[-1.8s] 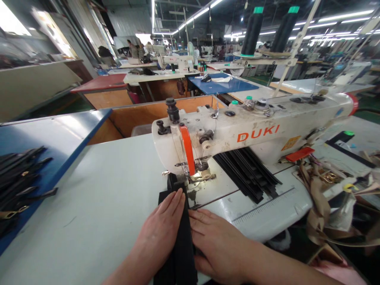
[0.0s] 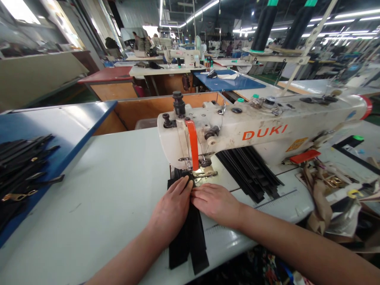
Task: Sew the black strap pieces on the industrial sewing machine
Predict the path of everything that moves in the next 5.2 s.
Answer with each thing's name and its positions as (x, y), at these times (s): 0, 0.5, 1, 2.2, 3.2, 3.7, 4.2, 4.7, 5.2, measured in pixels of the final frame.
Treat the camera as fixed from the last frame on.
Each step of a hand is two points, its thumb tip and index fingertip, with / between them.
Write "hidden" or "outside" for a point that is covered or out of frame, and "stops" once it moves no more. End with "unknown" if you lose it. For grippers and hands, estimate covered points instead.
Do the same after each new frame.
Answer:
black strap piece with gold clasp: (191, 226) (191, 224) (187, 213) (186, 211) (185, 210) (186, 212) (185, 210) (182, 185) (177, 172)
left hand: (187, 195)/(194, 185) (188, 193)/(195, 184) (196, 281)/(206, 260) outside/(206, 264) (188, 277)/(202, 259) (190, 277)/(202, 260) (188, 271)/(200, 252) (188, 217)/(196, 209) (185, 186)/(189, 181)
right hand: (193, 204)/(193, 203) (194, 202)/(192, 201) (216, 240)/(202, 234) (220, 256)/(208, 253) (214, 265)/(205, 258) (217, 267)/(204, 256) (212, 259)/(211, 258) (201, 208)/(204, 211) (198, 187)/(198, 191)

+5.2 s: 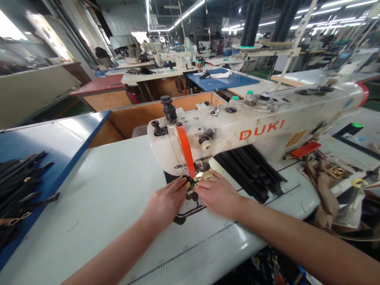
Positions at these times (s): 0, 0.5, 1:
black strap piece with gold clasp: (177, 179) (166, 186) (154, 248)
left hand: (186, 193)/(190, 187) (174, 220)/(182, 210) outside/(187, 284)
right hand: (200, 192)/(200, 196) (202, 195)/(202, 199) (201, 215)/(198, 217)

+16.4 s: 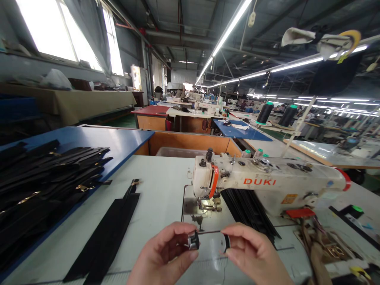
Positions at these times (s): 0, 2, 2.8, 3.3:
metal bobbin case: (193, 241) (212, 246) (210, 246) (211, 256)
right hand: (227, 253)/(220, 238) (212, 252)/(204, 246) (217, 246)/(210, 241) (216, 253)/(210, 248)

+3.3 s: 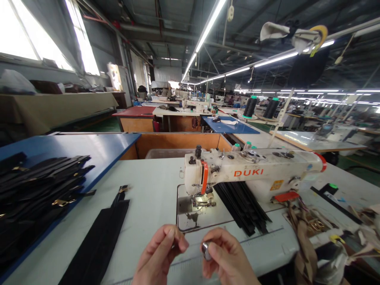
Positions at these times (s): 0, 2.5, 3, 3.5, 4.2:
thread snips: hidden hidden (302, 196) (318, 203) (212, 255)
right hand: (212, 247)/(205, 243) (248, 222)/(247, 222) (301, 192)/(305, 190) (304, 204)/(306, 203) (216, 249)/(211, 274)

